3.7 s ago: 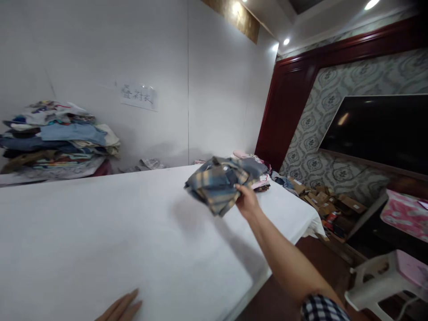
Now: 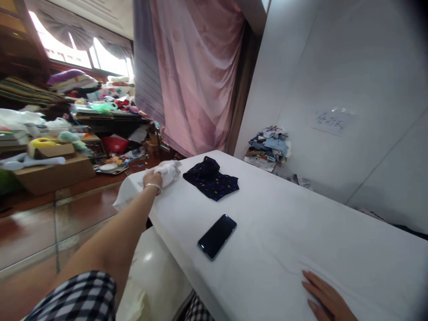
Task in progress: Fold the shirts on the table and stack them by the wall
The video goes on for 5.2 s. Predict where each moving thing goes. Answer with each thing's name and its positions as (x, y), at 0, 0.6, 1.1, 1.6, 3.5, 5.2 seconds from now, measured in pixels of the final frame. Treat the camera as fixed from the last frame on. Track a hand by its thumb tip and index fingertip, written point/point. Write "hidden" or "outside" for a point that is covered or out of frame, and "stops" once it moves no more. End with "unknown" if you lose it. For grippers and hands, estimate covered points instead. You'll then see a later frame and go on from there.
white satin shirt: (167, 172) (291, 224) (297, 228) (328, 261) (328, 228) (355, 283)
left hand: (167, 168)/(163, 170) (281, 232)/(278, 228) (298, 230)/(298, 232) (318, 272)/(319, 255) (283, 172)/(277, 175) unknown

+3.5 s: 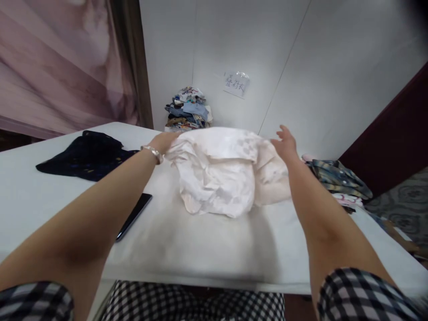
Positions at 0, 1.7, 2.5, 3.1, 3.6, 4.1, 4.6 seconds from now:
white satin shirt: (224, 169) (235, 195) (245, 220) (232, 188) (234, 186) (234, 191) (232, 194)
right hand: (269, 138)/(275, 126) (241, 225)/(232, 224) (284, 248)/(273, 236) (272, 193)/(271, 188) (267, 206)/(262, 205) (255, 246)/(260, 223) (246, 234)/(243, 217)

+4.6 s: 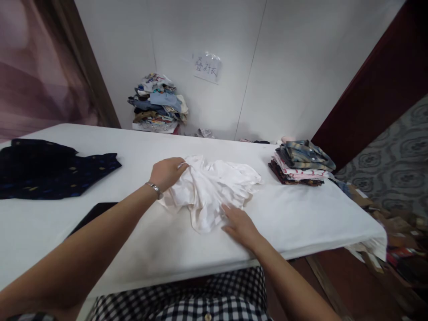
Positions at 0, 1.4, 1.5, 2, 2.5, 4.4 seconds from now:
white satin shirt: (209, 189) (222, 199) (216, 196) (212, 186) (200, 106) (189, 193)
left hand: (186, 165)/(185, 167) (167, 200)/(176, 194) (150, 189)/(156, 180) (168, 166)/(167, 175) (125, 58)/(124, 55) (141, 246)/(142, 234)
right hand: (227, 224)/(222, 208) (284, 194)/(282, 194) (259, 205)/(260, 192) (256, 184)/(257, 188) (322, 90)/(319, 82) (246, 171)/(248, 174)

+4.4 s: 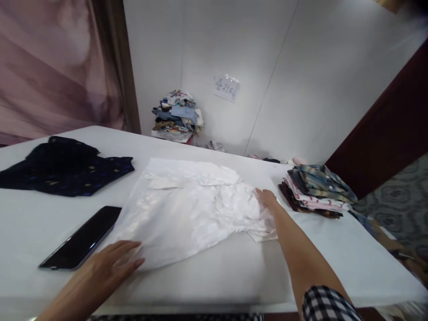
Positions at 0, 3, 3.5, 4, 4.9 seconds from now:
white satin shirt: (194, 207) (198, 187) (201, 188) (212, 206) (215, 203)
left hand: (138, 261)/(141, 246) (144, 178)/(140, 180) (144, 194)/(141, 191) (155, 219)/(153, 221) (177, 209)/(175, 208)
right hand: (256, 190)/(257, 193) (253, 170)/(254, 168) (262, 185)/(262, 189) (290, 207)/(292, 208) (259, 207)/(254, 207)

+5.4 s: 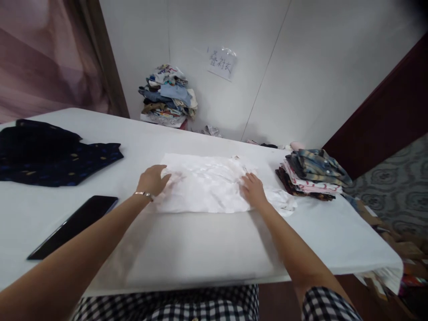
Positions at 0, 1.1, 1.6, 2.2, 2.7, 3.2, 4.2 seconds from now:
white satin shirt: (209, 185) hidden hidden (210, 183) (209, 187) (219, 185) (209, 186)
left hand: (171, 175)/(168, 169) (179, 201)/(178, 187) (181, 200)/(180, 186) (183, 197)/(180, 184) (234, 225)/(238, 207) (200, 164)/(203, 163) (156, 180)/(159, 184)

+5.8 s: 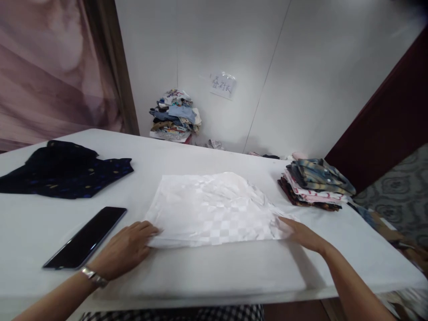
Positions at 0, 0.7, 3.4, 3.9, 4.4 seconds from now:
white satin shirt: (214, 211) (205, 213) (208, 218) stops
left hand: (147, 242)/(159, 233) (171, 238)/(174, 219) (171, 239)/(174, 216) (171, 224)/(174, 212) (178, 178)/(179, 176)
right hand: (288, 230)/(277, 217) (232, 176)/(230, 175) (248, 173)/(250, 171) unknown

